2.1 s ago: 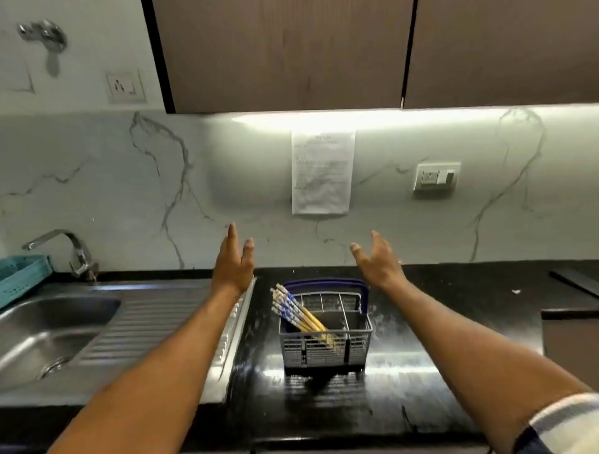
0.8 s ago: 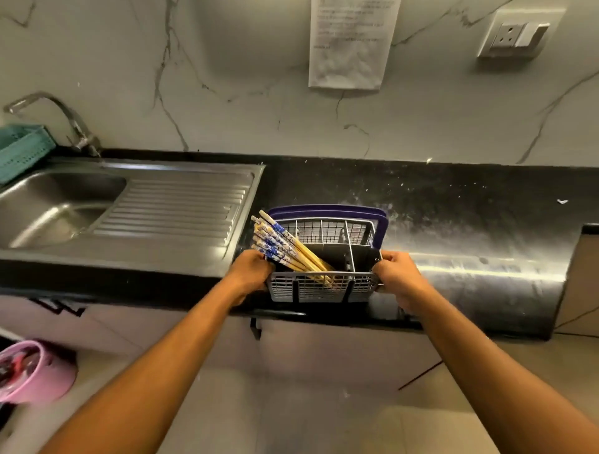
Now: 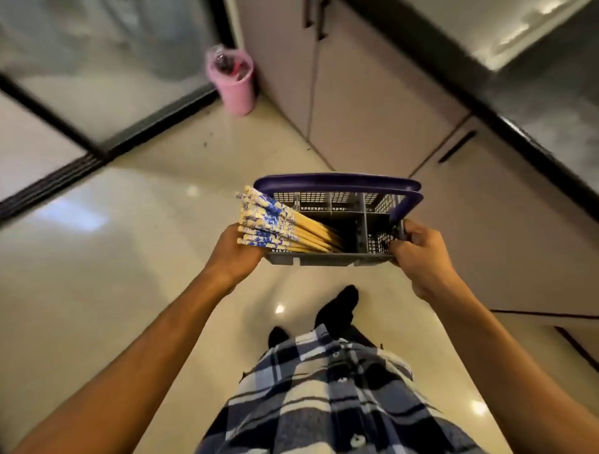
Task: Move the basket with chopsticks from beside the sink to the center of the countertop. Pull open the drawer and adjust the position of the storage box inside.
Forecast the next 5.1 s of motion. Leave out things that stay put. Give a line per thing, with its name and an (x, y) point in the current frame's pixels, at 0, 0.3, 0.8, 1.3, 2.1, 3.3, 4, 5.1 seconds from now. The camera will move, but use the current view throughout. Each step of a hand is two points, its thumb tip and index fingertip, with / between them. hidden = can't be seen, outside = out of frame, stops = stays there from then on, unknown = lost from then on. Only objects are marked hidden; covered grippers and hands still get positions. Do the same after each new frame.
grey cutlery basket with purple handle: (329, 225) (194, 319) (9, 419) outside outside hidden hidden hidden
left hand: (265, 243)/(272, 237) (142, 373)/(142, 359) outside outside unknown
right hand: (375, 247)/(367, 229) (248, 306)/(231, 294) (34, 366)/(4, 370) outside outside unknown

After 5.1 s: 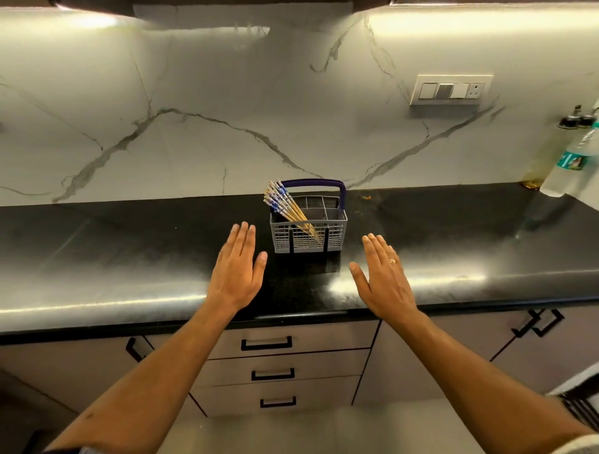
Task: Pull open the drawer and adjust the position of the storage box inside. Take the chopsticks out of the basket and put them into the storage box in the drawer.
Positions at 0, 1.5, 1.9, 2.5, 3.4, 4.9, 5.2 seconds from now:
kitchen drawer with black handle: (267, 341) (268, 362) hidden hidden (274, 400) stops
white hinged plastic storage box: hidden (319, 359) (319, 359) (319, 359) (334, 384) (335, 410) (335, 410)
left hand: (263, 252)/(250, 226) (265, 411)/(275, 404) unknown
right hand: (353, 263)/(365, 237) (373, 383)/(364, 360) unknown

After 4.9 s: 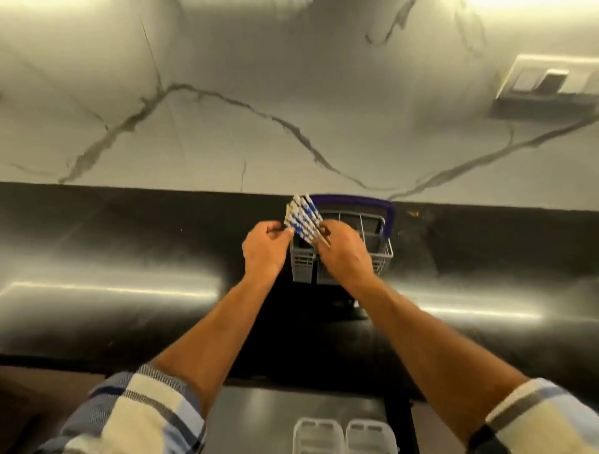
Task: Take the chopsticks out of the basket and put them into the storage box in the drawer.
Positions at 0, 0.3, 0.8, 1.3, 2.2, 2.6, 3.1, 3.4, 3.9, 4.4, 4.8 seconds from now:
pair of blue-patterned wooden chopsticks: hidden hidden (310, 222) (340, 152) (376, 169) (376, 211) (365, 416) outside outside outside outside
left hand: (292, 228)/(284, 228) (297, 226)/(293, 228) (300, 207)/(298, 210) (320, 115)/(310, 105) (409, 34)/(422, 6) (382, 107)/(388, 87) (365, 341)/(368, 328) (366, 417)/(368, 401) (340, 430)/(340, 424) (327, 415)/(332, 414) (327, 410)/(330, 411)
right hand: (315, 237)/(316, 232) (310, 233)/(310, 238) (312, 216)/(309, 222) (342, 118)/(338, 124) (385, 112)/(374, 119) (374, 201)/(369, 208) (362, 405)/(358, 404) outside outside outside outside

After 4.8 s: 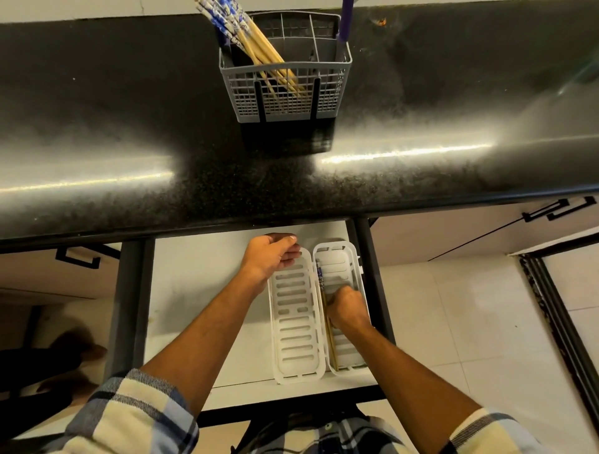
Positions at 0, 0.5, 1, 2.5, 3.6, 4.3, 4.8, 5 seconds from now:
pair of blue-patterned wooden chopsticks: (328, 316) (328, 316) (326, 312) hidden hidden hidden (306, 295) (306, 295)
pair of blue-patterned wooden chopsticks: hidden hidden hidden outside outside outside (291, 165) (288, 255)
left hand: (292, 237)/(296, 239) (292, 236)/(295, 239) (288, 236)/(291, 240) outside unknown
right hand: (333, 305)/(331, 306) (329, 307)/(329, 309) (330, 301)/(329, 300) outside/(241, 8) outside outside (287, 155)/(283, 162) (286, 242)/(281, 245)

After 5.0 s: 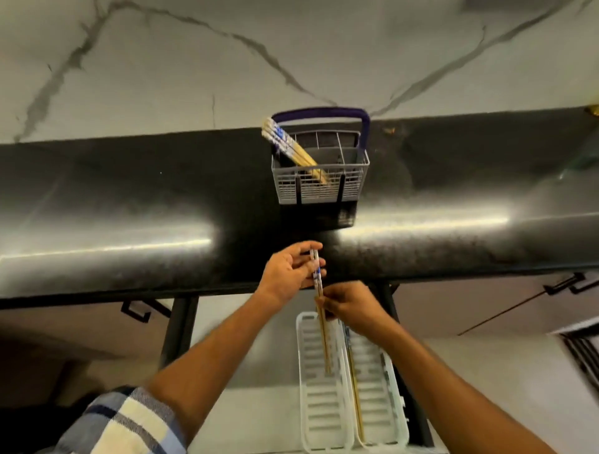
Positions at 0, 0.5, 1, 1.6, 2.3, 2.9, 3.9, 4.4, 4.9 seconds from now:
pair of blue-patterned wooden chopsticks: (321, 313) (313, 378) (307, 384) stops
pair of blue-patterned wooden chopsticks: hidden hidden hidden hidden hidden hidden (286, 132) (326, 12) (377, 69)
left hand: (314, 268)/(320, 251) (298, 319)/(293, 307) (296, 325)/(290, 320) (288, 324)/(285, 321) (289, 323)/(287, 319) (278, 174)/(282, 176) (274, 119)/(276, 125) outside outside
right hand: (318, 302)/(314, 305) (313, 364)/(310, 374) (305, 362)/(306, 373) (316, 370)/(310, 375) (317, 358)/(311, 362) (310, 190)/(305, 194) (288, 128)/(285, 136) outside (375, 82)/(369, 91)

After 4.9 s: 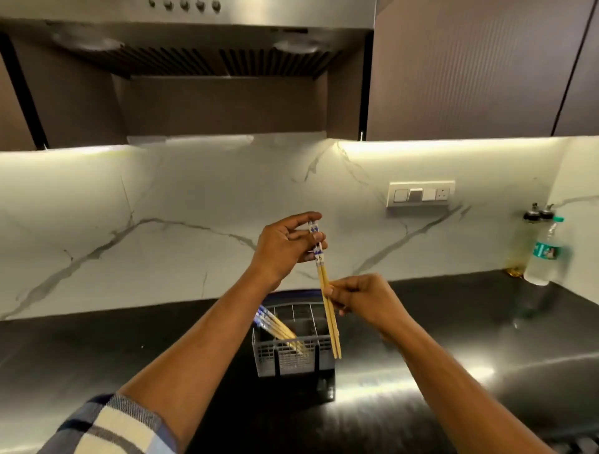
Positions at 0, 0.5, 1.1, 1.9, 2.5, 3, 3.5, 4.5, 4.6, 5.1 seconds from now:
pair of blue-patterned wooden chopsticks: (326, 290) outside outside outside outside outside hidden hidden hidden hidden
pair of blue-patterned wooden chopsticks: hidden hidden hidden hidden hidden hidden hidden hidden (261, 314) (266, 290)
left hand: (320, 238)/(320, 218) (343, 438)/(342, 413) outside outside outside outside (262, 335)/(266, 335) (254, 314)/(257, 318) (255, 313)/(257, 317) (259, 253)/(258, 233)
right hand: (327, 292)/(324, 296) outside outside outside outside outside (305, 340)/(302, 343) (259, 316)/(259, 318) (260, 316)/(258, 319) (260, 263)/(258, 264)

